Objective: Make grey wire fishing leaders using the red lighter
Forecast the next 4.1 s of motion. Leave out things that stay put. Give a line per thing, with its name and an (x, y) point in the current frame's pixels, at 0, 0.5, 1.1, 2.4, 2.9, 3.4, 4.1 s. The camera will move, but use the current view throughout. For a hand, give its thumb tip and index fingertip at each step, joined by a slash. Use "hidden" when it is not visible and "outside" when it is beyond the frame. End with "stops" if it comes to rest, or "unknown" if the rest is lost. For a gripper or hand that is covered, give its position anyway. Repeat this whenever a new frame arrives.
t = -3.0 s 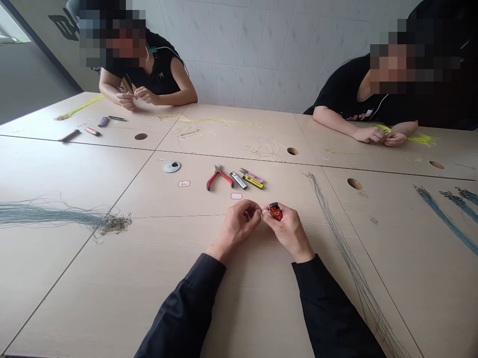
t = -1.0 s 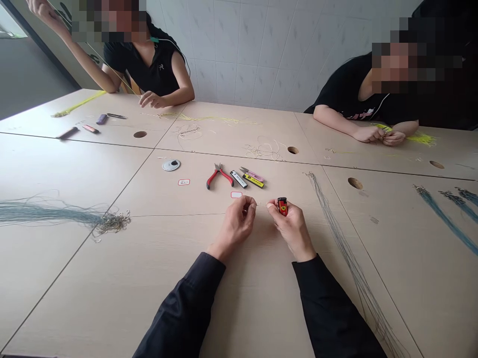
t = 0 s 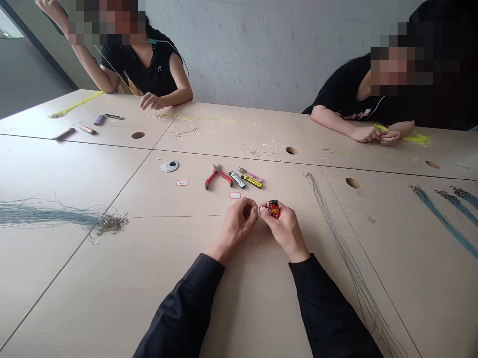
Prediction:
red lighter: (274, 209) (271, 210) (275, 209) (271, 210) (271, 210) (271, 206) (264, 210)
right hand: (260, 208)/(261, 212) (259, 211)/(260, 215) (262, 209)/(262, 212) (258, 209)/(258, 213) (258, 209)/(258, 211) (263, 203)/(260, 214) (265, 203)/(270, 222)

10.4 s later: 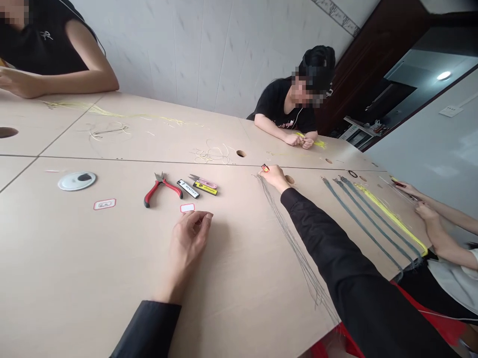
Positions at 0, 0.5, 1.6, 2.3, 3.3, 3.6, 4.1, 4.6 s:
red lighter: (265, 169) (276, 184) (243, 232) (241, 231) (225, 225) (223, 230) stops
grey wire leader: hidden hidden hidden hidden (29, 283) (50, 274) (63, 278) (67, 276)
left hand: (209, 216)/(211, 220) (199, 216)/(206, 219) outside outside (191, 223)/(191, 208) (198, 228)/(199, 212) (201, 232)/(205, 233) (202, 231)/(203, 235)
right hand: (261, 174)/(265, 175) (270, 188)/(277, 193) (232, 231)/(234, 237) (231, 230)/(233, 239) (213, 225)/(209, 223) (209, 229)/(206, 229) (213, 229)/(210, 229) (212, 228)/(211, 232)

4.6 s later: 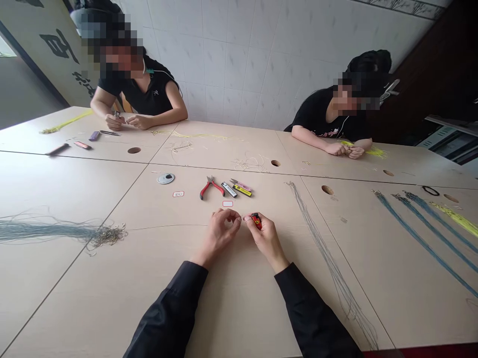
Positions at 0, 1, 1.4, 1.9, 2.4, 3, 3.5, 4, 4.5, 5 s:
right hand: (246, 216)/(245, 221) (245, 220)/(248, 226) (245, 220)/(248, 228) (246, 220)/(247, 228) (244, 220)/(246, 228) (245, 220)/(245, 224) (246, 221)/(246, 224) (244, 224)/(250, 230) (244, 223)/(247, 229) (245, 224)/(246, 227)

